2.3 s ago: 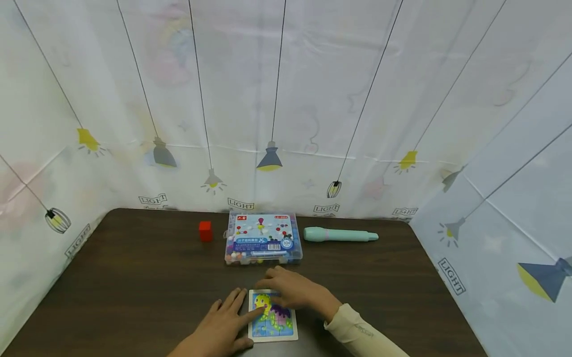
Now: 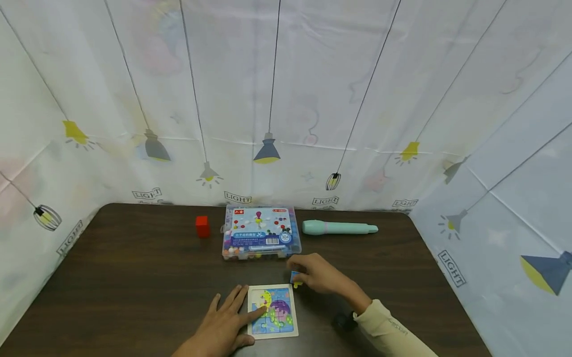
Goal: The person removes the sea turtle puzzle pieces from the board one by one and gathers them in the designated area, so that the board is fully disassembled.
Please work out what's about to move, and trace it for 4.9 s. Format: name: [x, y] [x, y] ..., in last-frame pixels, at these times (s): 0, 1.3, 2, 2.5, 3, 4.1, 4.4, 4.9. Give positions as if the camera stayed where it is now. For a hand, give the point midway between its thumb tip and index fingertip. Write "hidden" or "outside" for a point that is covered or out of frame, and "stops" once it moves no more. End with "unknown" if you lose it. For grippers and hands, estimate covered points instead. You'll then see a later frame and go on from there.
blue and yellow edge puzzle piece: [271, 297] [269, 297] [268, 297] [320, 277] [320, 279] hidden hidden hidden
right hand: [298, 273] [277, 293] [277, 291] [326, 270] [327, 272] [289, 291] stops

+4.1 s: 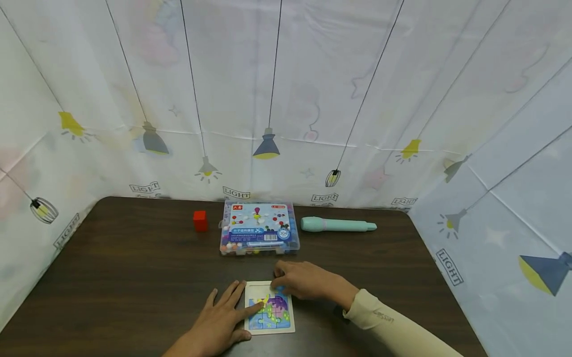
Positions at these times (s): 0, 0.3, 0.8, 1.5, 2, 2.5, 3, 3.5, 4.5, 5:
blue corner puzzle piece with purple tip: [281, 291] [280, 290] [282, 286] [304, 267] [341, 274] stops
blue edge puzzle piece with yellow flipper: [254, 303] [254, 303] [254, 303] [254, 303] [254, 303] [254, 303] [254, 303] [254, 303] [256, 305] [302, 289]
right hand: [287, 288] [286, 286] [287, 286] [311, 262] [347, 267] [343, 267] [316, 268] [269, 306] [271, 301] [314, 286]

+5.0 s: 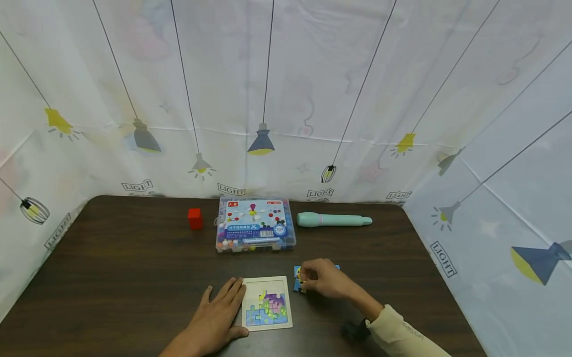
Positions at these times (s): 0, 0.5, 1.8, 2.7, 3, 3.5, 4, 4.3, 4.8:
green and purple center puzzle piece: [267, 302] [267, 302] [267, 299] [298, 287] [320, 289] [319, 291] [319, 292] hidden hidden
right hand: [311, 281] [312, 287] [275, 294] [307, 280] [329, 280] [327, 281] [326, 281] [307, 277] [285, 297]

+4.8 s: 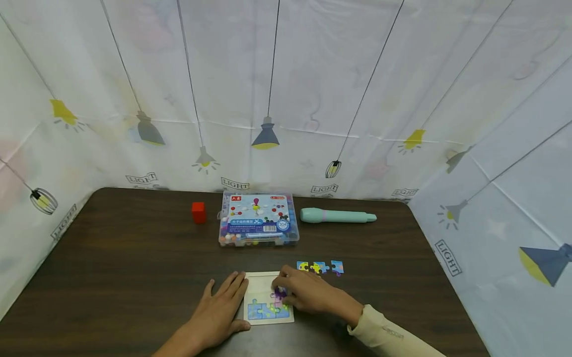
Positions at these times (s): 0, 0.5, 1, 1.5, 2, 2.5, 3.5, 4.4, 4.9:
purple shell edge puzzle piece: [281, 295] [280, 296] [308, 282] [338, 288] stops
plain blue corner puzzle piece: [255, 312] [255, 312] [255, 312] [255, 312] [255, 312] [255, 312] [255, 310] [307, 307] [303, 308]
right hand: [287, 292] [289, 292] [318, 278] [346, 284] [343, 282] [326, 272] [265, 304] [315, 296] [311, 299]

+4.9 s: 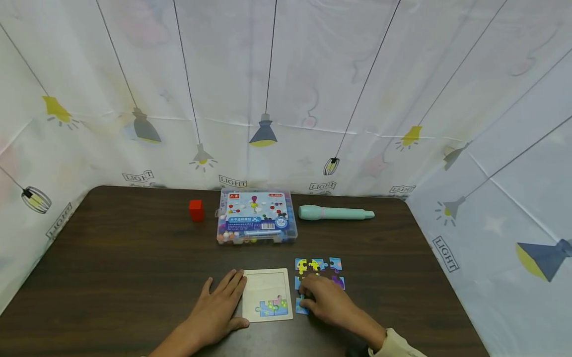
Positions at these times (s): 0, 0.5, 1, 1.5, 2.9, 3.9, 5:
blue edge puzzle piece with green flipper: [266, 308] [266, 308] [265, 309] [267, 310] [321, 307] hidden [324, 308]
blue corner puzzle piece with green and pink patch: [281, 306] [281, 306] [281, 306] [281, 306] [281, 306] [281, 308] [344, 309]
right hand: [309, 296] [288, 296] [275, 302] [276, 305] [329, 302] [290, 302] [349, 300]

